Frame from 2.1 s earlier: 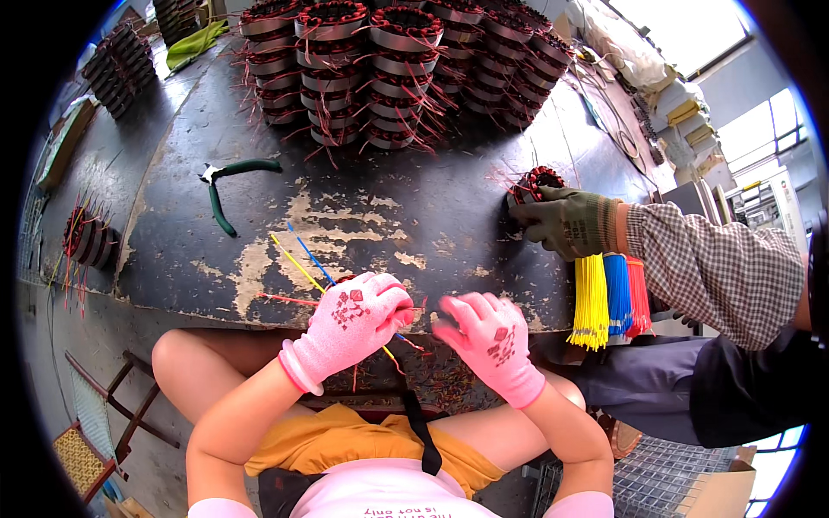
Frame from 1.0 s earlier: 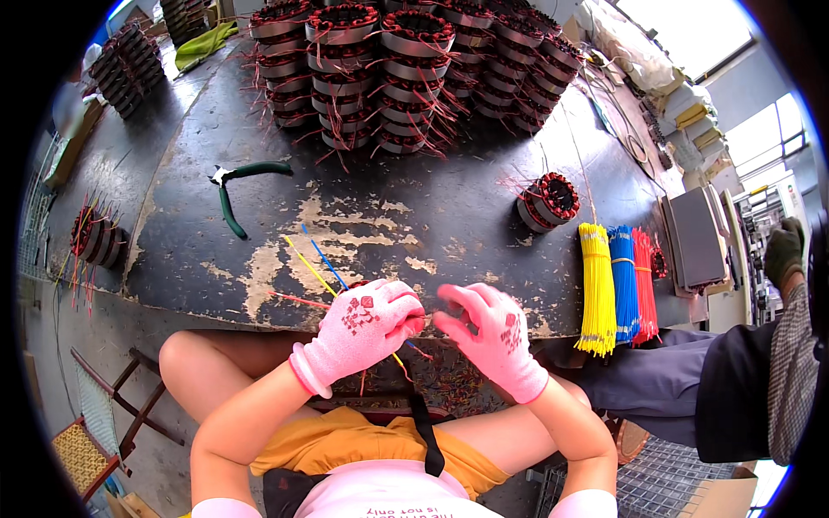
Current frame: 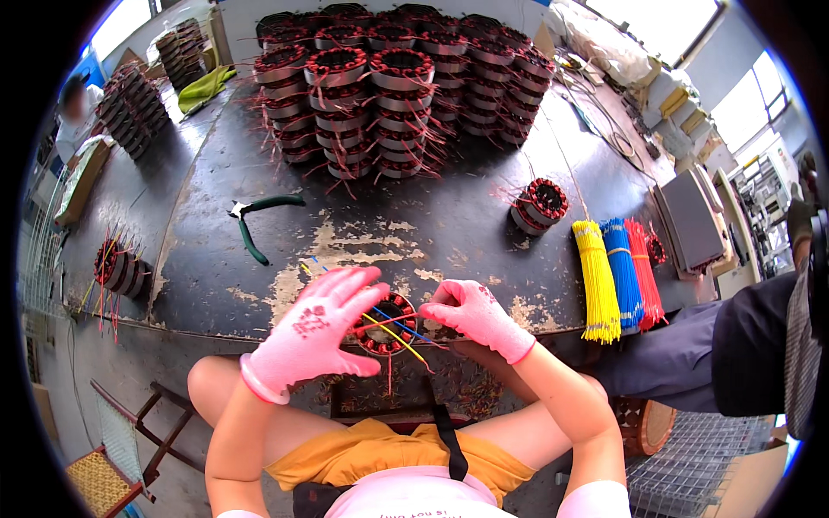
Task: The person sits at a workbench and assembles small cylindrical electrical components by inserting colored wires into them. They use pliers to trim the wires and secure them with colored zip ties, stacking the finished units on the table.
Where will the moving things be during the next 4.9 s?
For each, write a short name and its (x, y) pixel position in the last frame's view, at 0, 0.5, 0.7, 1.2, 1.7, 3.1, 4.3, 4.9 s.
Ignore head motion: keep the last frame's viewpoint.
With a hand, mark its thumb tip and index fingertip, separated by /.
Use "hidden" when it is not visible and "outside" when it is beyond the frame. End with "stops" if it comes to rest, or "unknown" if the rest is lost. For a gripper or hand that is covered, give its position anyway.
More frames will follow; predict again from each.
green-handled cutting pliers: (249, 216) (249, 216) (249, 216) (330, 199) (460, 313) (450, 301) (446, 310) (445, 314)
red-wound stator with three colored leads: (382, 324) (404, 327) (400, 333) (393, 317) (370, 286) (369, 283) stops
left hand: (376, 363)/(387, 286) (406, 359)/(404, 288) (410, 356)/(403, 290) (401, 353)/(394, 284) (364, 324)/(375, 255) (365, 321)/(373, 251) (365, 318)/(359, 254) (379, 314)/(348, 260)
right hand: (426, 311)/(438, 312) (297, 260)/(321, 209) (263, 256)/(295, 194) (364, 213)/(350, 225) (468, 324)/(449, 333) (452, 309)/(443, 321) (447, 312)/(439, 330) (454, 317)/(432, 336)

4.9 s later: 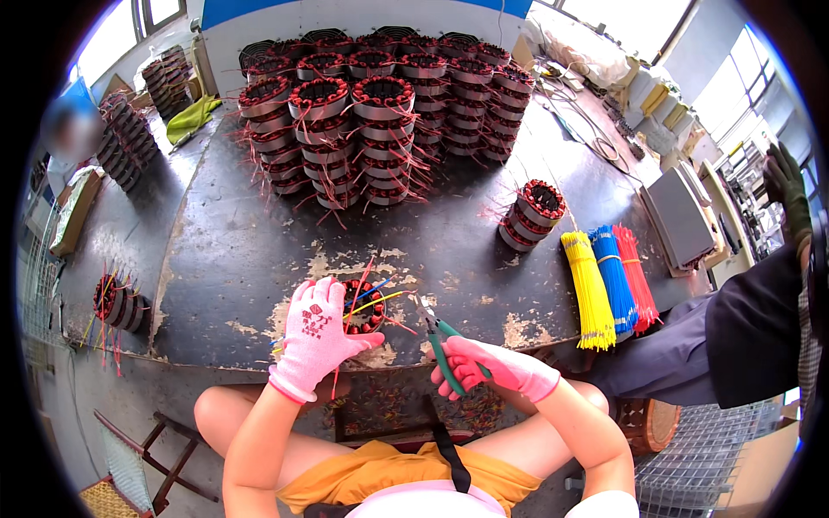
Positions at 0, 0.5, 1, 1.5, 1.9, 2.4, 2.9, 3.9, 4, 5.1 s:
green-handled cutting pliers: (440, 337) (433, 326) (433, 347) (427, 335) (433, 304) (258, 246) stops
red-wound stator with three colored leads: (359, 308) (358, 308) (350, 301) (350, 301) (327, 310) (219, 326) (220, 322) (103, 288) (104, 289) (101, 296)
left hand: (376, 340)/(342, 290) (375, 340)/(341, 289) (375, 321)/(327, 292) (377, 322)/(328, 291) (345, 335)/(306, 293) (234, 350)/(196, 307) (234, 336)/(204, 304) (112, 293)/(95, 277) (111, 292)/(95, 277) (102, 300)/(88, 283)
right hand: (449, 338)/(429, 357) (440, 322)/(424, 343) (446, 342)/(421, 367) (432, 328)/(414, 353) (435, 332)/(436, 323) (263, 271)/(277, 230) (404, 269)/(404, 232) (400, 338)/(392, 305) (400, 338)/(392, 305) (384, 337)/(379, 305)

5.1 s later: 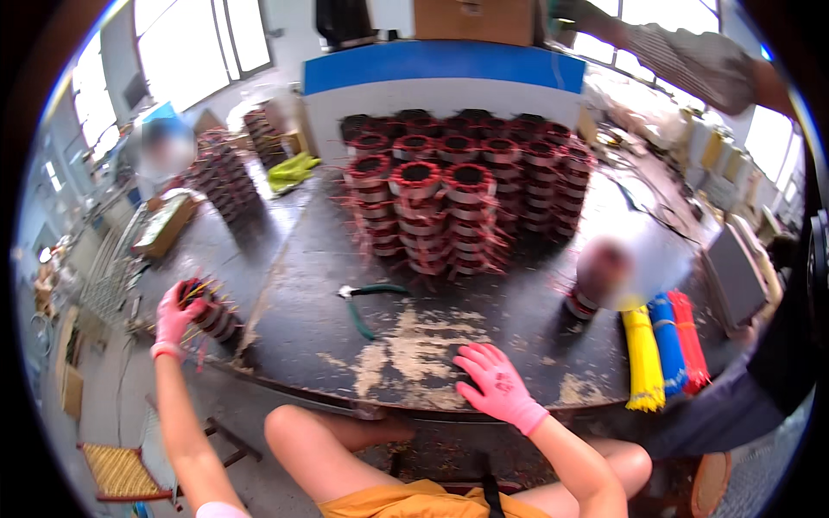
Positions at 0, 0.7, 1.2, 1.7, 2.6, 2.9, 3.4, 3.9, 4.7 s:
red-wound stator: hidden (612, 259) (609, 264) (483, 364) (479, 370) (475, 377) (474, 387) stops
yellow lead wire: hidden hidden hidden hidden (645, 404) (647, 407) (458, 391) (446, 392) (447, 386)
left hand: (197, 300)/(185, 282) (347, 344)/(343, 317) (451, 386)/(453, 358) (469, 397)/(475, 366) (488, 390)/(491, 362) (467, 402)/(485, 381) (485, 393)/(498, 388) (481, 389)/(487, 380) (495, 390)/(500, 379)
right hand: (459, 387)/(459, 360) (600, 298)/(617, 263) (599, 287)/(608, 270) (475, 387)/(490, 373) (649, 418)/(637, 434) (638, 453)/(618, 470) (519, 406)/(522, 396) (495, 422)/(503, 420) (516, 399)/(515, 392)

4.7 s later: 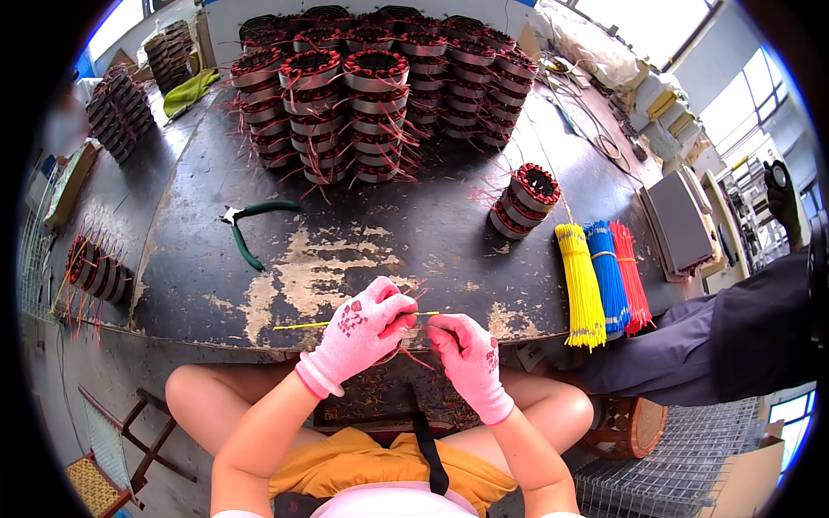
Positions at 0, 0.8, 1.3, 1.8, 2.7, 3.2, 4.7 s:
left hand: (405, 321)/(411, 307) (414, 336)/(413, 324) (413, 337)/(414, 327) stops
right hand: (433, 330)/(431, 323) (426, 316)/(422, 317) (424, 333)/(425, 327) (423, 327)/(426, 334) (428, 331)/(427, 342) (431, 342)/(437, 318) (428, 349)/(438, 337)

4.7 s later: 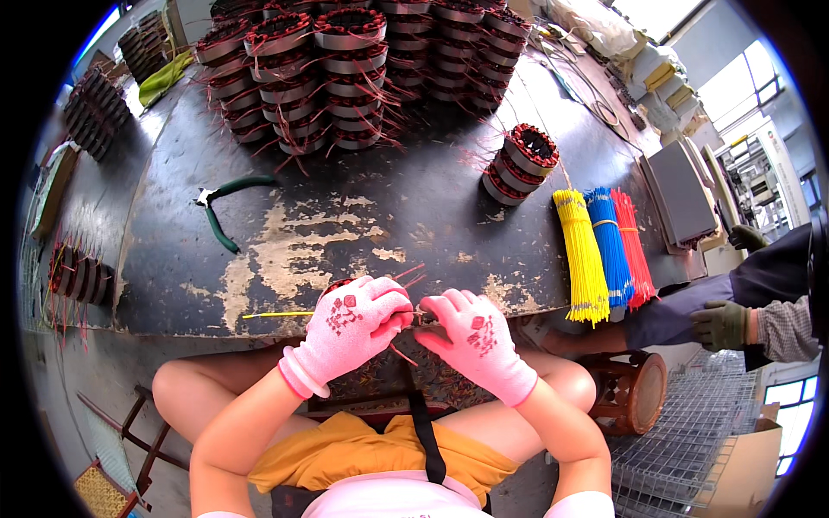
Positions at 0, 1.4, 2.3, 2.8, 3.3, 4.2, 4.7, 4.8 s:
red-wound stator: (345, 302) (363, 317) (363, 316) (362, 320) (424, 327) hidden hidden hidden
yellow lead wire: (319, 312) (302, 305) (308, 301) (308, 296) (316, 291) stops
blue lead wire: hidden hidden hidden (658, 288) (324, 359) (301, 304) (325, 304) (322, 301)
left hand: (399, 321)/(403, 312) (376, 301)/(381, 282) (380, 294)/(385, 268) (379, 292)/(383, 261) (415, 367)/(441, 344) (391, 295)/(396, 275) (402, 295)/(405, 269) (401, 295)/(403, 273)
right hand: (419, 330)/(429, 316) (415, 327)/(396, 307) (624, 291)/(625, 298) (668, 311)/(667, 314) (449, 370)/(461, 362) (428, 295)/(427, 291) (408, 292)/(407, 288) (415, 297)/(414, 293)

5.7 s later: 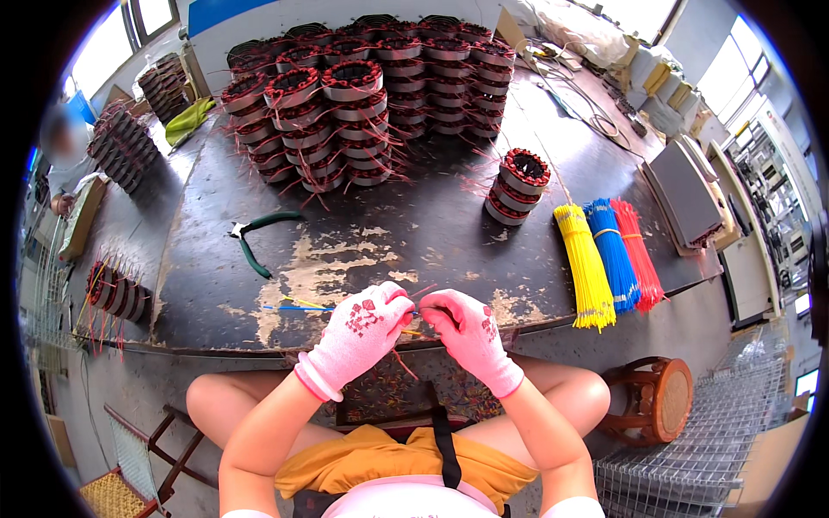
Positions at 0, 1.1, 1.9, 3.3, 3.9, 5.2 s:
left hand: (404, 320)/(405, 309) (410, 325)/(415, 316) (409, 326)/(414, 318) (412, 331)/(418, 321) (406, 329)/(411, 319) (405, 330)/(410, 320)
right hand: (429, 312)/(425, 303) (431, 327)/(433, 324) (426, 324)/(428, 325) (435, 322)/(437, 331) (428, 330)/(429, 315) (437, 318)/(444, 314)

